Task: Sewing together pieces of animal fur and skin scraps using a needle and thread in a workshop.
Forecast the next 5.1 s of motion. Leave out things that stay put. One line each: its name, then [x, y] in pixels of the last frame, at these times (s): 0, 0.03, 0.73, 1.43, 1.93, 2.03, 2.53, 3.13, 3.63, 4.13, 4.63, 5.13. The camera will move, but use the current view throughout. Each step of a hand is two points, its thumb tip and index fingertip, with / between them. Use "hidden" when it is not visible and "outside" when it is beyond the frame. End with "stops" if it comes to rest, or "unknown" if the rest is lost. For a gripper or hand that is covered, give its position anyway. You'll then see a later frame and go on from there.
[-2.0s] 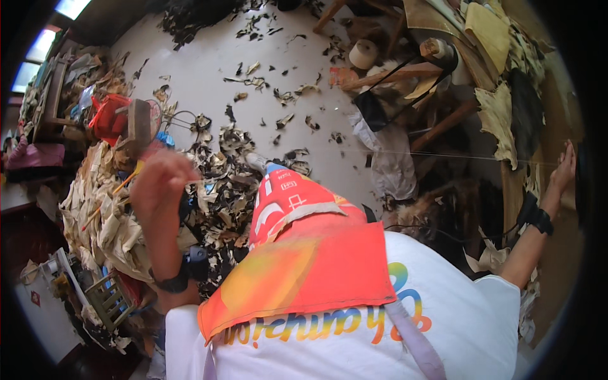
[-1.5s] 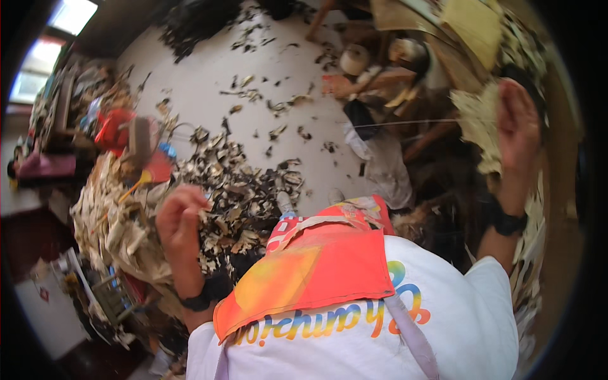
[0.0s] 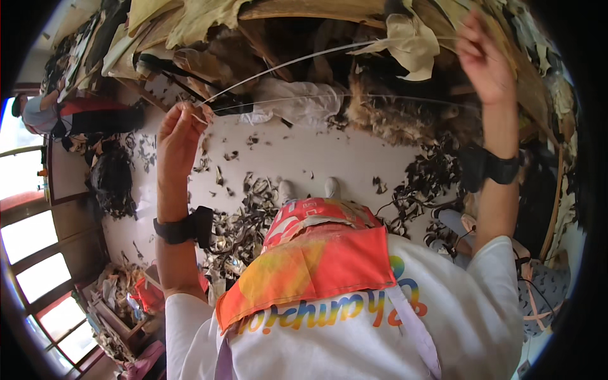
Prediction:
needle with white thread: [304, 59] [310, 61] [400, 80] [486, 43] [515, 88] [528, 110] [539, 179] [533, 181] [559, 197] [555, 204] [553, 210] [554, 215]
left hand: [186, 107]/[196, 107] [190, 105]/[199, 105] outside [483, 41]/[475, 42] [510, 66]/[505, 68] [513, 60]/[508, 61] [546, 85]/[543, 86] [570, 154]/[566, 151] [561, 194]/[562, 195] [557, 198]/[559, 199] [551, 207]/[555, 210] [550, 213]/[553, 214]
right hand: [479, 30]/[466, 11] [496, 45]/[486, 26] [519, 252]/[525, 247] [528, 190]/[529, 184] [522, 141]/[517, 143] [537, 189]/[531, 192] [498, 325]/[497, 326] [481, 325]/[479, 327] [557, 205]/[557, 205] [552, 218]/[556, 209] [553, 217]/[553, 213] [555, 223]/[552, 221]

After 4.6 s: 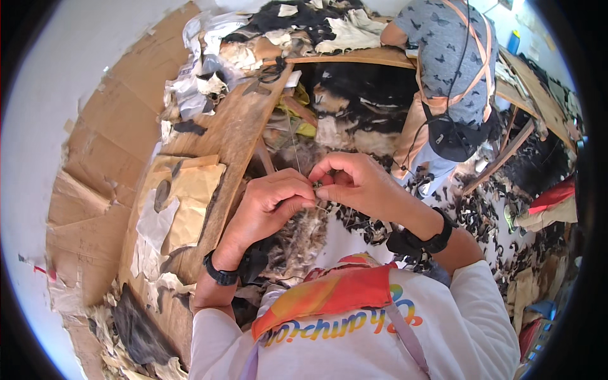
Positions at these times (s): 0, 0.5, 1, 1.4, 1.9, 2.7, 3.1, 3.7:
needle with white thread: [313, 195] [322, 187] [314, 187] [301, 172] [306, 169] [308, 168] [308, 175] [324, 189]
left hand: [310, 202]/[311, 198] [320, 199]/[319, 195] [300, 188]/[301, 189] [282, 176]/[290, 176] [284, 172]/[292, 175] [287, 173]/[296, 176] [297, 167]/[304, 173] [301, 204]/[304, 207]
right hand: [324, 192]/[321, 183] [332, 180]/[332, 185] [342, 160]/[340, 167] [337, 155]/[334, 160] [340, 151]/[341, 155] [344, 148]/[342, 153] [334, 154]/[334, 161] [333, 170]/[338, 174]

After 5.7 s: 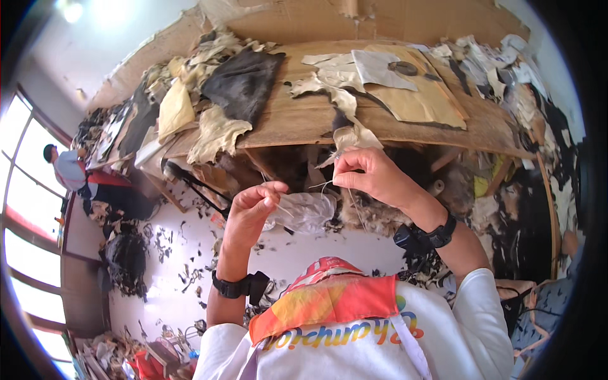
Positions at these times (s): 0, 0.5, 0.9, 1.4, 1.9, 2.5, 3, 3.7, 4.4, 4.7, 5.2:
needle with white thread: [309, 188] [291, 201] [250, 225] [236, 231] [217, 240] [203, 257] [235, 239] [246, 230] [237, 227] [238, 224] [245, 219]
left hand: [275, 200]/[276, 204] [289, 214]/[292, 214] [246, 231]/[250, 231] [236, 238]/[239, 236] [212, 236]/[212, 237] [224, 240]/[219, 241] [227, 236]/[219, 235] [233, 228]/[225, 227] [237, 229]/[230, 228] [237, 224]/[229, 224] [242, 221]/[235, 220]
right hand: [336, 184]/[340, 185] [306, 200]/[307, 194] [255, 227]/[250, 218] [242, 231]/[241, 228] [258, 297]/[267, 294] outside [243, 233]/[241, 235] [250, 211]/[246, 234] [235, 220]/[251, 231] [233, 213]/[260, 226] [242, 213]/[259, 220]

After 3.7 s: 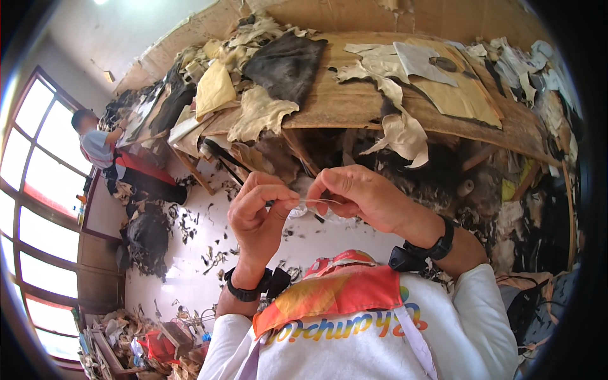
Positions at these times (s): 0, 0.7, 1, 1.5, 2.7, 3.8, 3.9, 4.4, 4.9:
needle with white thread: [313, 200] [303, 198] [303, 194] [309, 190] [300, 192] [295, 187] [294, 187] [296, 183] [300, 182]
left hand: [297, 199]/[291, 197] [300, 201]/[294, 199] [299, 196]/[292, 195] [304, 193]/[298, 192] [294, 192]/[290, 191] [281, 183]/[286, 182] [279, 185]/[285, 179] [295, 195]/[299, 195] [290, 190]/[291, 194]
right hand: [326, 178]/[313, 204] [305, 189]/[319, 202] [304, 180]/[327, 198] [309, 183]/[324, 193] [306, 190]/[311, 209] [298, 174]/[298, 181] [296, 175]/[296, 181] [296, 177]/[296, 187] [302, 168]/[302, 179]

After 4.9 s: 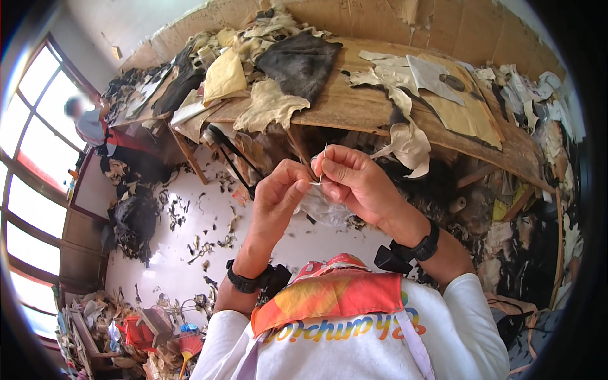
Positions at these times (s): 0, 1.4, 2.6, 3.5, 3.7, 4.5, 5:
needle with white thread: [319, 176] [327, 123] [314, 183] [477, 250] [502, 255] [490, 163] [436, 61]
left hand: [307, 183]/[306, 187] [209, 188]/[216, 189] [198, 223]/[201, 227] [163, 242]/[164, 238] [167, 226]/[168, 226] [250, 82]/[255, 76] [355, 60]/[359, 59]
right hand: [326, 161]/[323, 172] [492, 52]/[484, 42] [505, 84]/[501, 84] [576, 200]/[575, 201] [572, 180]/[571, 177] [507, 116]/[504, 115] [436, 64]/[435, 64]

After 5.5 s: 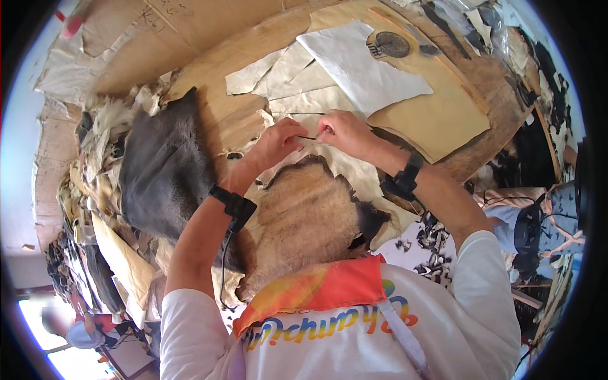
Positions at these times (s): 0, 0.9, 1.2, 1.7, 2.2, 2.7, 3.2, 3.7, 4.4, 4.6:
needle with white thread: [318, 136] [316, 142] [316, 141] [372, 144] [362, 155] [361, 156] [350, 151] [357, 155] [308, 135] [307, 136]
right hand: [321, 138]/[325, 132] [319, 145]/[321, 135] [318, 145]/[321, 136] [334, 114]/[325, 114] [319, 133]/[325, 128] [325, 133]/[323, 133] [321, 134]/[322, 131] [312, 140]/[319, 120] [310, 138]/[311, 129] [310, 137]/[310, 127]

